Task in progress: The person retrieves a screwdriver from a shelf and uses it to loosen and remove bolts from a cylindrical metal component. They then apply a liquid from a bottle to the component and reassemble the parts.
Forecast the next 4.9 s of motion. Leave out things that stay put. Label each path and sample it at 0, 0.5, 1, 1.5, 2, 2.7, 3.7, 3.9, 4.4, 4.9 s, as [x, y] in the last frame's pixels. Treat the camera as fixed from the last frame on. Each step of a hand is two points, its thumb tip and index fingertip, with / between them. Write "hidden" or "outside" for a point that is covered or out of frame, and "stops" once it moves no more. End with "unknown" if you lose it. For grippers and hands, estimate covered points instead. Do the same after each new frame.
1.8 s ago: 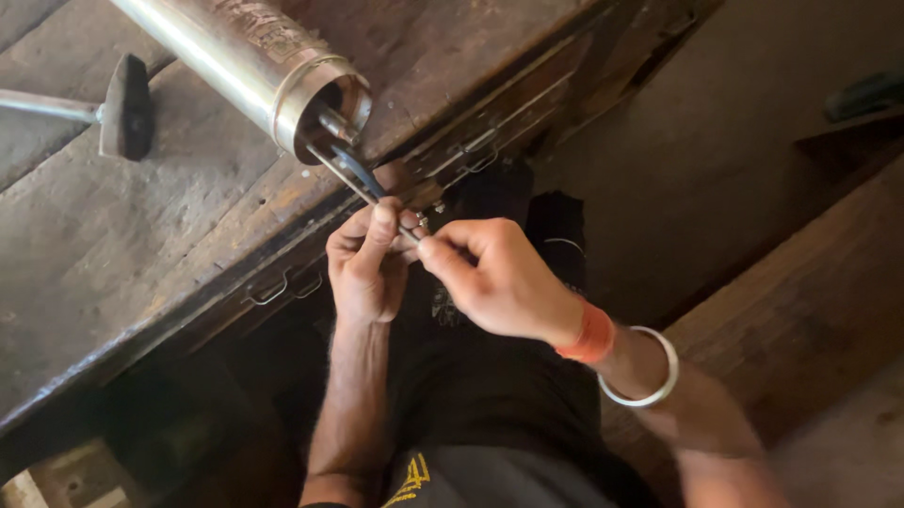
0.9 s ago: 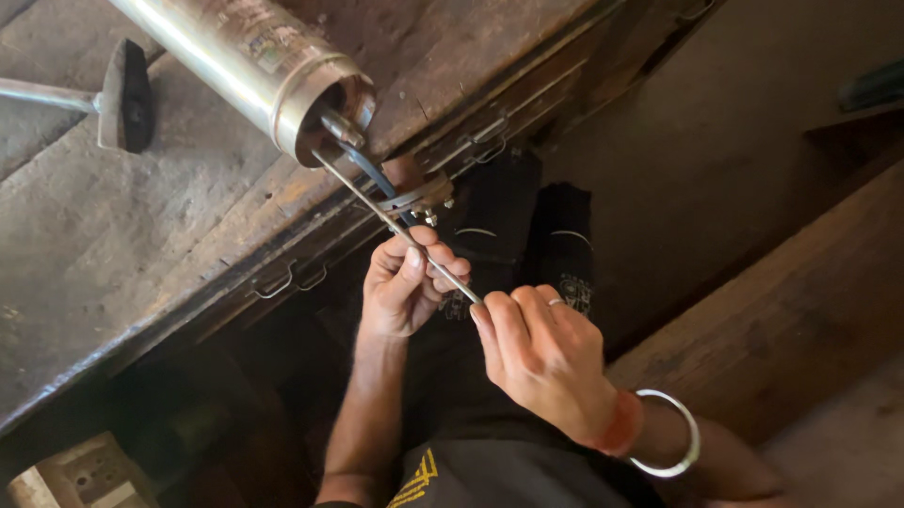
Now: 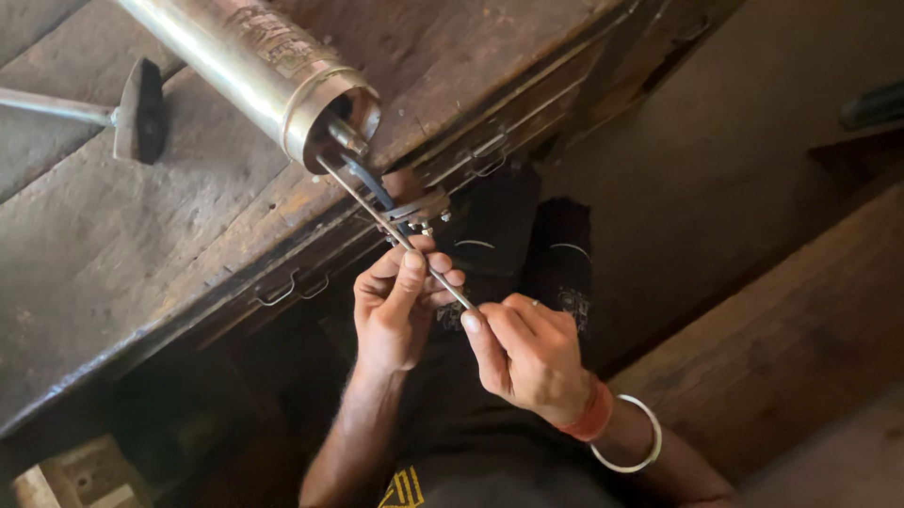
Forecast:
steel cylindrical motor housing: [261, 63] [261, 63] [271, 63] [211, 10] [237, 76] [253, 126] [239, 133] [229, 129] [232, 126] [243, 137]
long thin metal rod: [400, 236] [419, 260] [411, 248] [416, 260] stops
yellowish plastic bottle: hidden hidden hidden hidden outside [394, 124] [383, 130] [391, 140] [441, 123] [436, 33]
left hand: [410, 261]/[426, 244] [357, 205]/[294, 115] [383, 177]/[346, 106] [398, 157]/[352, 96] [398, 171]/[340, 74] [397, 185]/[327, 82] [404, 193]/[333, 75] [405, 189]/[330, 74] [410, 192]/[326, 71] [413, 242]/[363, 232]
right hand: [467, 315]/[479, 318] [475, 316]/[485, 326] [480, 328]/[490, 329] unknown

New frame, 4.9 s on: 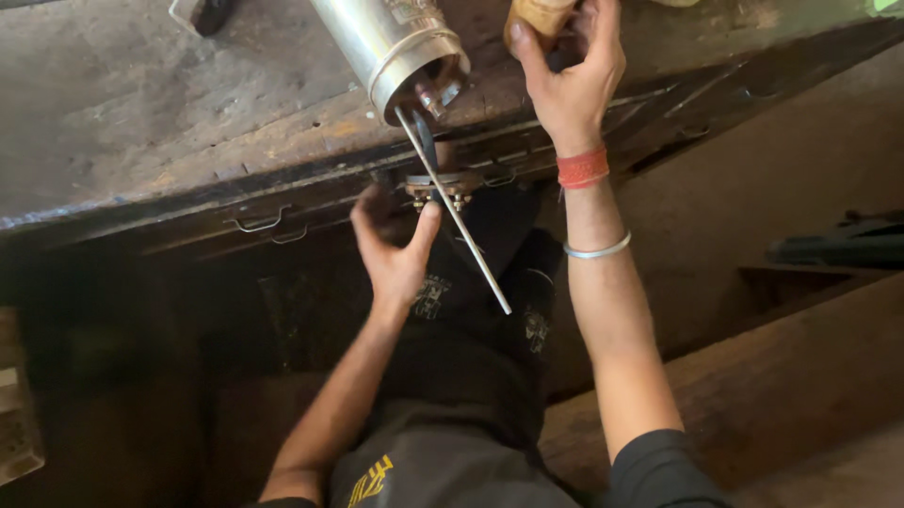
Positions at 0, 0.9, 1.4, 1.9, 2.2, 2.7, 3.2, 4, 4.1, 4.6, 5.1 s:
rusty round end cap with bolts: [442, 182] [431, 178] [423, 183] [436, 187] [445, 189] [469, 212] [471, 206] [467, 194] [462, 195] [483, 227] [501, 252]
dark flat cable: [427, 144] [427, 144] [427, 144] [427, 144] [427, 144] [427, 144] [427, 144] [454, 220] [450, 220] [467, 244] [447, 185]
left hand: [432, 203]/[382, 180] [452, 186]/[421, 165] [446, 183]/[417, 172] [440, 182]/[436, 168] [442, 179]/[440, 171] [436, 182]/[478, 190] [422, 185]/[491, 193] [473, 245]/[437, 204] [459, 250]/[435, 223] [464, 257]/[485, 269] [470, 289]/[485, 318]
right hand: [519, 27]/outside [467, 135]/[422, 80] [442, 145]/[432, 86] [452, 165]/[405, 106] [459, 134]/[418, 108] [465, 132]/[434, 76] [462, 119]/[427, 83] [486, 191]/[469, 163] [475, 197]/[471, 158] [485, 240]/[514, 176] [485, 282]/[554, 197]

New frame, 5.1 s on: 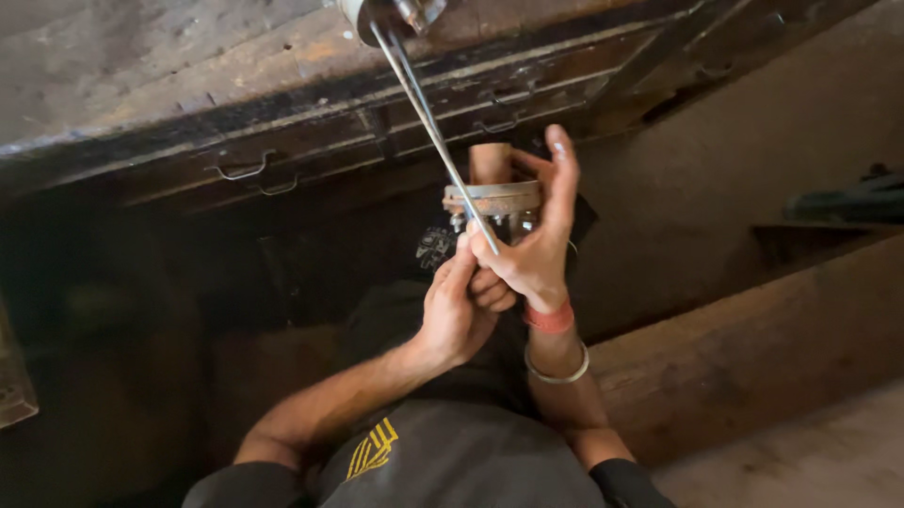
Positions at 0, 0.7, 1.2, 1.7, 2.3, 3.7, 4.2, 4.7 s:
rusty round end cap with bolts: [492, 195] [524, 257] [496, 269] [497, 260] [497, 253] [502, 239] [510, 240] [505, 254]
long thin metal rod: [436, 141] [436, 141] [402, 157] [408, 166] [413, 156] [413, 149] [412, 141] [418, 158]
dark flat cable: [431, 120] [436, 148] [432, 138] stops
left hand: [461, 241]/[477, 270] [469, 268]/[508, 279] [429, 253]/[487, 231] [417, 231]/[470, 216] [449, 219]/[449, 228] [453, 226]/[452, 230] [460, 221]/[466, 227] [466, 231]/[470, 236]
right hand: [474, 228]/[551, 134] [484, 288]/[598, 198] [457, 298]/[572, 235] [462, 293]/[571, 210] [464, 291]/[561, 215] [458, 265]/[561, 198] [456, 272]/[554, 223] [445, 267]/[545, 242]

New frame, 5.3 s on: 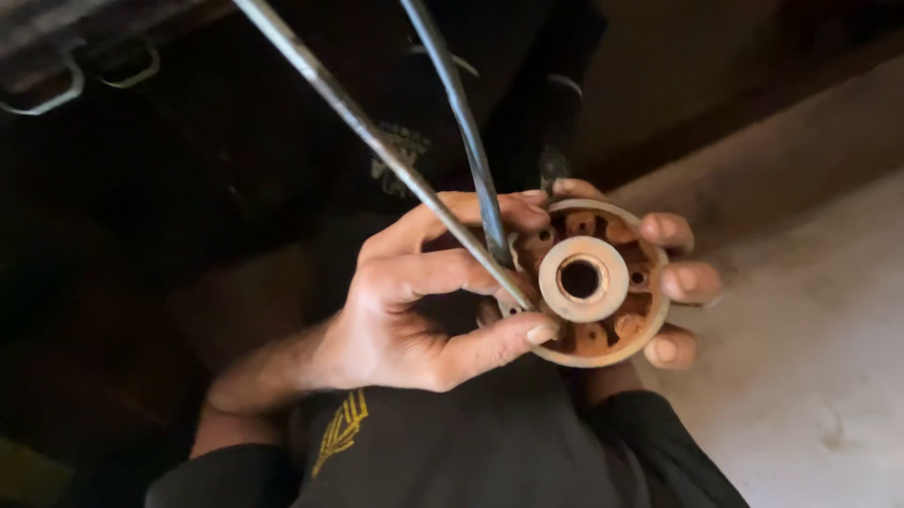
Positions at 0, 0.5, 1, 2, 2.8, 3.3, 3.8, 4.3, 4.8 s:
rusty round end cap with bolts: [582, 281] [559, 251] [533, 247] [530, 208] [507, 188] [488, 165] [450, 123] [424, 113] [424, 93]
long thin metal rod: [384, 151] [347, 105] [416, 151] stops
dark flat cable: [463, 120] [463, 120] [463, 120] [453, 114] [428, 79] [547, 254] [536, 225] [531, 221] [514, 198]
left hand: [534, 340]/[526, 297] [515, 298]/[500, 260] [451, 241]/[460, 238] [529, 281]/[542, 271] [557, 289]/[560, 277] [562, 286]/[570, 269] [561, 278]/[567, 263] [548, 292]/[560, 245] [370, 141]/[453, 87]
right hand: [576, 350]/[652, 349] [550, 308]/[622, 308] [473, 271]/[576, 244] [478, 229]/[555, 200] [469, 207]/[504, 200] [461, 183]/[492, 155] [448, 135]/[421, 140] [426, 112]/[393, 141] [414, 152]/[383, 182]

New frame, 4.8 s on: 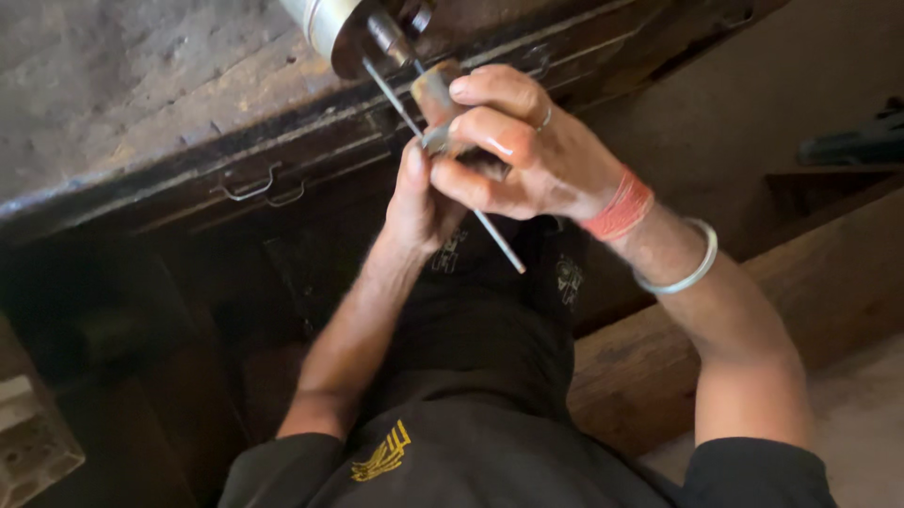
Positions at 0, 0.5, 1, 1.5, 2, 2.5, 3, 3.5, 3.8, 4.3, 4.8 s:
steel cylindrical motor housing: [350, 25] [350, 25] [350, 25] [350, 25] [350, 25] [350, 25] outside outside outside outside outside
rusty round end cap with bolts: [455, 120] [457, 133] [443, 115] [445, 87] [451, 85] [444, 78] [428, 67] [426, 62] [425, 61] [423, 98] [430, 89]
dark flat cable: [520, 211] [503, 183] [506, 179] [497, 169] [499, 167] [467, 130] [467, 130] hidden hidden hidden hidden
left hand: [409, 156]/[473, 125] [396, 171]/[466, 76] [381, 154]/[445, 52] [390, 123]/[437, 64] [381, 103]/[426, 56] [325, 109]/[448, 64] [383, 96]/outside [387, 76]/outside [397, 100]/outside [412, 136]/[507, 40] [416, 125]/[504, 36]
right hand: [445, 162]/[428, 171] [512, 197]/[510, 186] [523, 203]/[517, 188] [528, 207]/[520, 190] [529, 187]/[530, 151] [395, 132]/[503, 21] [381, 134]/outside [378, 130]/outside [380, 126]/outside [474, 120]/[449, 101] [466, 118]/[461, 104]

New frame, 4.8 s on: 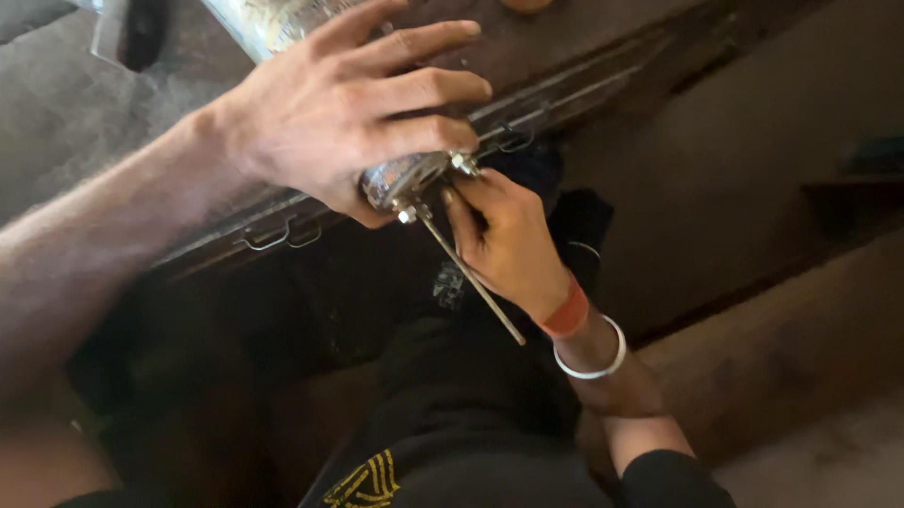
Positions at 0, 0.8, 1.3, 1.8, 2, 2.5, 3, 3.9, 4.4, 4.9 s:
steel cylindrical motor housing: [304, 49] [287, 60] [281, 42] [285, 37] [272, 41] [272, 22] [279, 32] [313, 70] [315, 56] [291, 42]
rusty round end cap with bolts: [410, 175] [402, 160] [397, 145] [393, 130] [382, 140] [382, 133] [381, 132] [385, 128] [385, 126] [382, 133]
long thin metal rod: [460, 264] [460, 264] [460, 264] [460, 264] [460, 264] [460, 264] [460, 264] [433, 249] [437, 251] [451, 271]
dark flat cable: hidden [478, 269] hidden hidden hidden [438, 169] [439, 179] [438, 195] [438, 195] hidden
left hand: [401, 204]/[468, 135] [380, 221]/[379, 21] [385, 186]/[349, 40] [389, 196]/[358, 36] [377, 185]/[381, 35] [375, 168]/[386, 61] [377, 187]/[384, 63] [379, 168]/[385, 64] [386, 171]/[374, 59] [388, 167]/[390, 23]
right hand: [447, 196]/[442, 182] [471, 178]/[431, 169] [435, 151]/[449, 168] [436, 155]/[429, 122] [395, 196]/[437, 95] [413, 164]/[428, 160] [464, 192]/[441, 197] [441, 248]/[436, 248] [439, 266]/[435, 277] [389, 186]/[421, 73]

